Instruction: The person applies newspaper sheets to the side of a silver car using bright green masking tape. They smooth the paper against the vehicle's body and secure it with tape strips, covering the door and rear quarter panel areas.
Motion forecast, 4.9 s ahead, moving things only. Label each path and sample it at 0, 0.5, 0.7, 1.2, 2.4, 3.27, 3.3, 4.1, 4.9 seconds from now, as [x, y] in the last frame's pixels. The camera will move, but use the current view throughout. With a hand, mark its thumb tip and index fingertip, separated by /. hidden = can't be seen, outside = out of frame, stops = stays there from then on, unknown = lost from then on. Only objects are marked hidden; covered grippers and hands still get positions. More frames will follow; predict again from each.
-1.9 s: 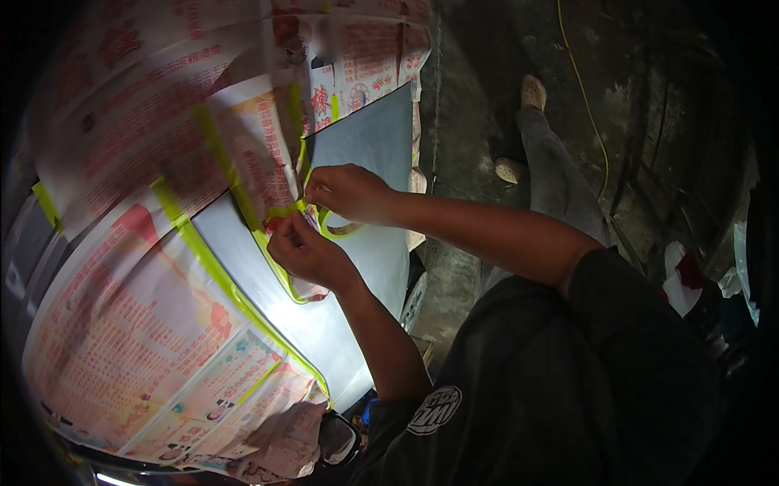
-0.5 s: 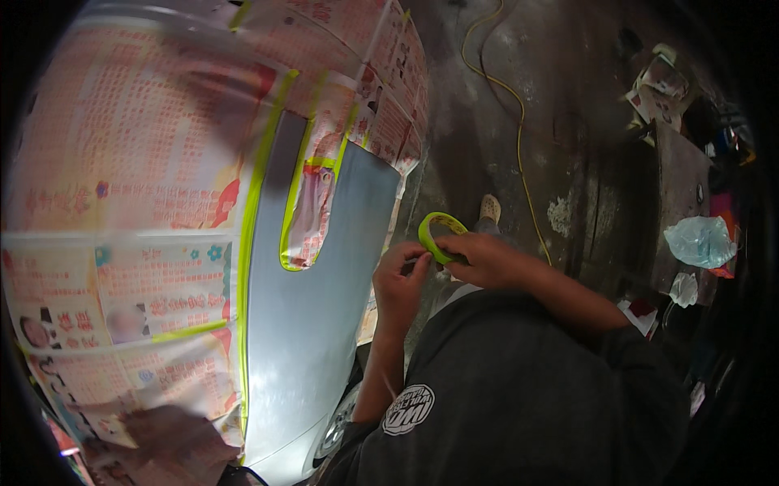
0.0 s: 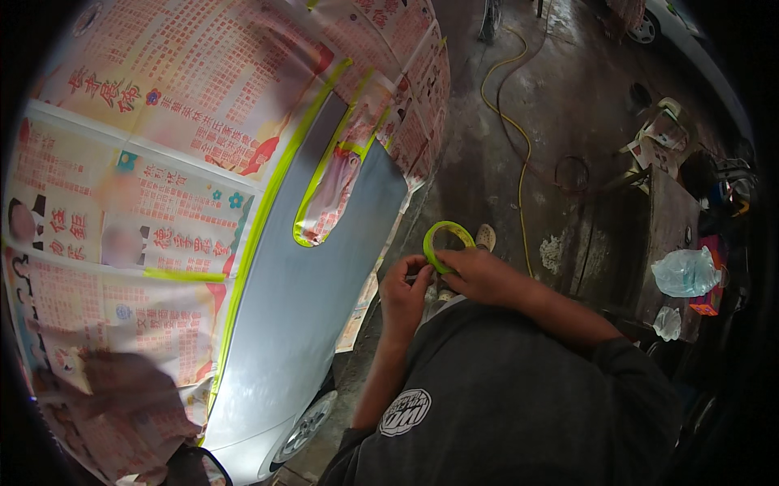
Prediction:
bright green masking tape roll: [449, 247] [442, 237] [432, 224] [419, 190] [389, 162] [392, 160] [392, 161] [424, 164] [442, 143]
left hand: [427, 266]/[426, 264] [423, 258]/[414, 257] [425, 248]/[415, 245] [381, 179]/[384, 176] [370, 160]/[354, 154] [361, 158]/[348, 155] [361, 159]/[348, 155] [417, 181]/[413, 180] [435, 169]/[430, 171]
right hand: [448, 277]/[439, 262] [444, 265]/[440, 249] [436, 249]/[434, 237] [388, 170]/[389, 166] [352, 146]/[345, 148] [357, 149]/[345, 147] [359, 148]/[348, 146] [440, 174]/[428, 171] [458, 164]/[445, 154]

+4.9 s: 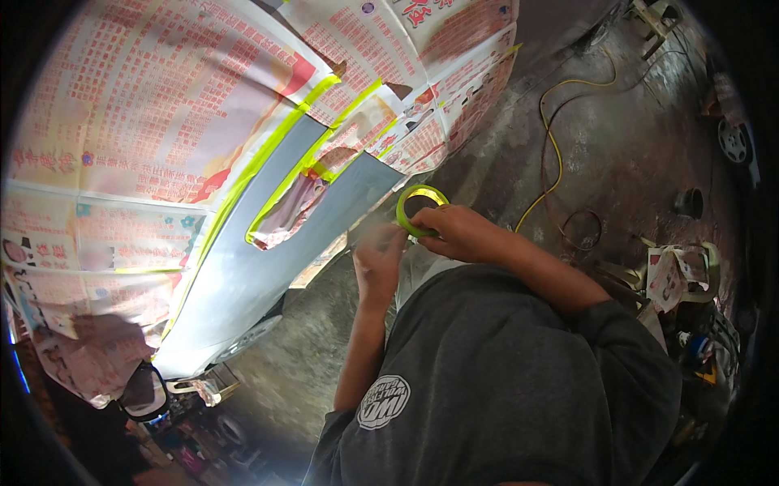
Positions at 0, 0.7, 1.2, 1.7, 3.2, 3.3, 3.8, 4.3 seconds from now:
bright green masking tape roll: [421, 210] [429, 196] [443, 216] [400, 160] [417, 156] [422, 171] [409, 195] [433, 229]
left hand: [400, 232]/[396, 230] [407, 217]/[401, 216] [390, 185]/[388, 179] [377, 135]/[379, 115] [394, 122]/[387, 102] [391, 146]/[385, 129] [400, 216]/[395, 206] [410, 249]/[407, 244]
right hand: [424, 243]/[417, 225] [428, 225]/[422, 210] [418, 175]/[421, 177] [404, 122]/[404, 119] [399, 118]/[415, 130] [405, 141]/[416, 146] [416, 220]/[408, 198] [425, 258]/[421, 237]

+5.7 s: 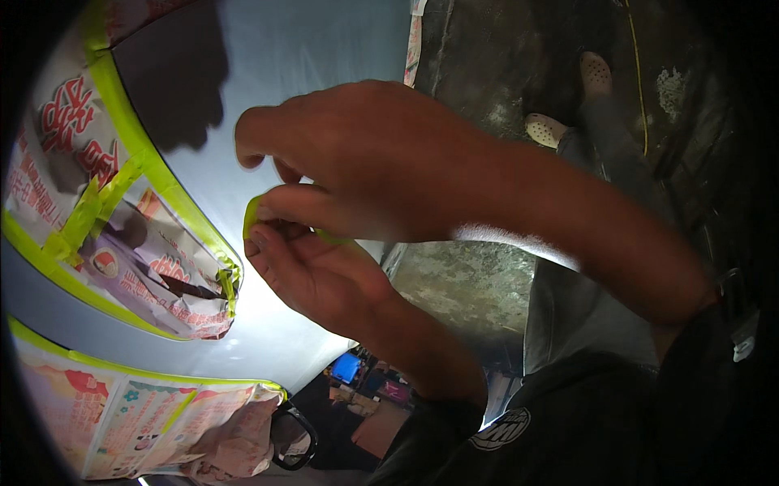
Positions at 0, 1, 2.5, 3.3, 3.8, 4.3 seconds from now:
left hand: [250, 238]/[253, 194] [178, 249]/[150, 228] [430, 252]/[423, 214] unknown
right hand: [290, 202]/[296, 163] [163, 201]/[158, 182] [520, 176]/[546, 161] unknown

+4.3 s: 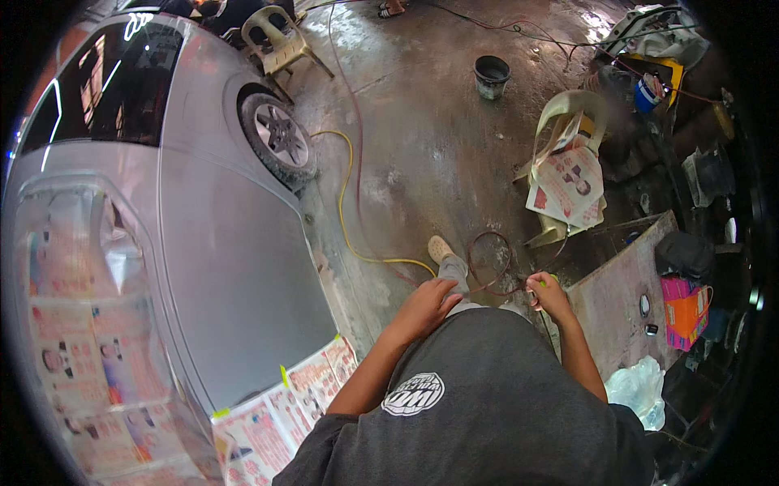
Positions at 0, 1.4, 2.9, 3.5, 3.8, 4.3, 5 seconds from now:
bright green masking tape roll: [544, 282] [589, 240] [591, 217] [668, 234] [639, 218] [587, 195] [505, 57]
red-printed newspaper sheet: hidden hidden [594, 211] [629, 210] [634, 171] [565, 122] outside
stack of newspapers: [567, 182] [572, 180] [574, 186] [571, 180] [584, 184] stops
left hand: [458, 300]/[454, 285] [546, 153]/[551, 140] [573, 186]/[576, 180] [567, 186]/[570, 173] [600, 114]/[612, 139] [529, 62]/[534, 64] outside
right hand: [530, 282]/[529, 284] [580, 227]/[585, 226] [586, 209]/[584, 211] [659, 228]/[659, 236] [658, 232]/[657, 235] [584, 187]/[585, 182] [461, 79]/[476, 40]

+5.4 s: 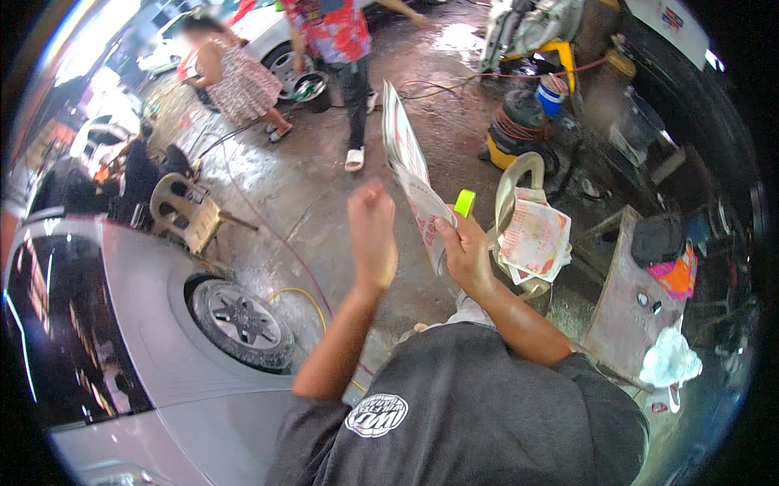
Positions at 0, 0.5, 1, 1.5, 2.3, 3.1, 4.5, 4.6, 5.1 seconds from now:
bright green masking tape roll: [464, 204] [477, 237] [499, 216] [524, 172] [601, 155] hidden hidden [443, 131] [283, 264]
red-printed newspaper sheet: [414, 176] [463, 235] [475, 207] [505, 175] [543, 132] [693, 246] [404, 172] [367, 190] [270, 282]
folded red-printed newspaper: hidden hidden hidden hidden hidden [585, 213] [475, 218] [475, 218] hidden
left hand: [388, 201]/[381, 185] [459, 270]/[448, 242] [476, 242]/[473, 226] [484, 190]/[487, 192] [430, 171]/[433, 168] [576, 212]/[581, 208] [338, 180]/[346, 175] [302, 212]/[311, 211] [273, 287]/[284, 283]
right hand: [442, 223]/[437, 213] [458, 253]/[455, 254] [481, 231]/[475, 234] [511, 182]/[509, 190] [608, 131]/[601, 126] unknown

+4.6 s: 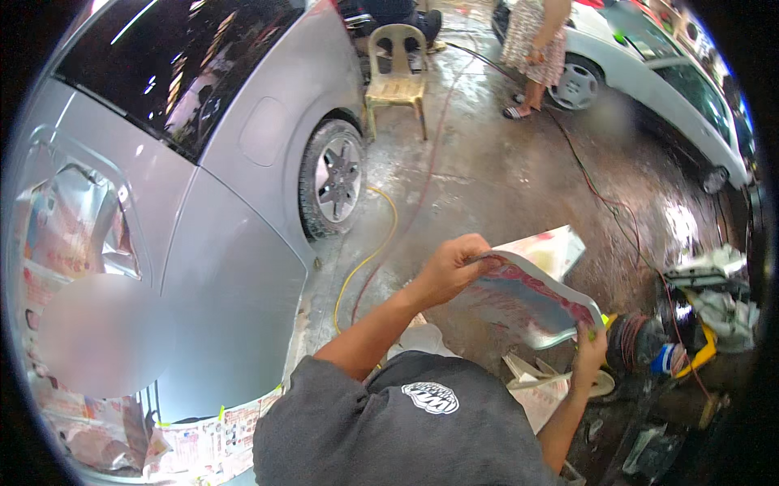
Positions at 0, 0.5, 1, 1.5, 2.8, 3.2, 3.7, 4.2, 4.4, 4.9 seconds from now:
bright green masking tape roll: [606, 321] [423, 237] [388, 205] [388, 202] [421, 93] hidden hidden hidden [267, 9] [218, 131]
red-printed newspaper sheet: [533, 292] [398, 230] [334, 204] [334, 245] [347, 181] [351, 129] [381, 88] [365, 128] [345, 148] [301, 237]
red-printed newspaper sheet: hidden hidden hidden hidden hidden hidden hidden [379, 282] [426, 213] [459, 186]
left hand: [494, 263]/[497, 265] [395, 237]/[403, 242] [378, 230]/[373, 224] [384, 233]/[381, 233] [249, 295]/[243, 289] [203, 291]/[203, 283] [225, 235]/[233, 228] [435, 216]/[433, 204] [495, 173]/[500, 162] [508, 183]/[513, 179]
right hand: [580, 327]/[590, 317] [405, 256]/[407, 242] [377, 232]/[373, 216] [387, 230]/[375, 217] [415, 74]/[411, 79] outside outside outside [261, 30]/[259, 34] [224, 153]/[222, 153]

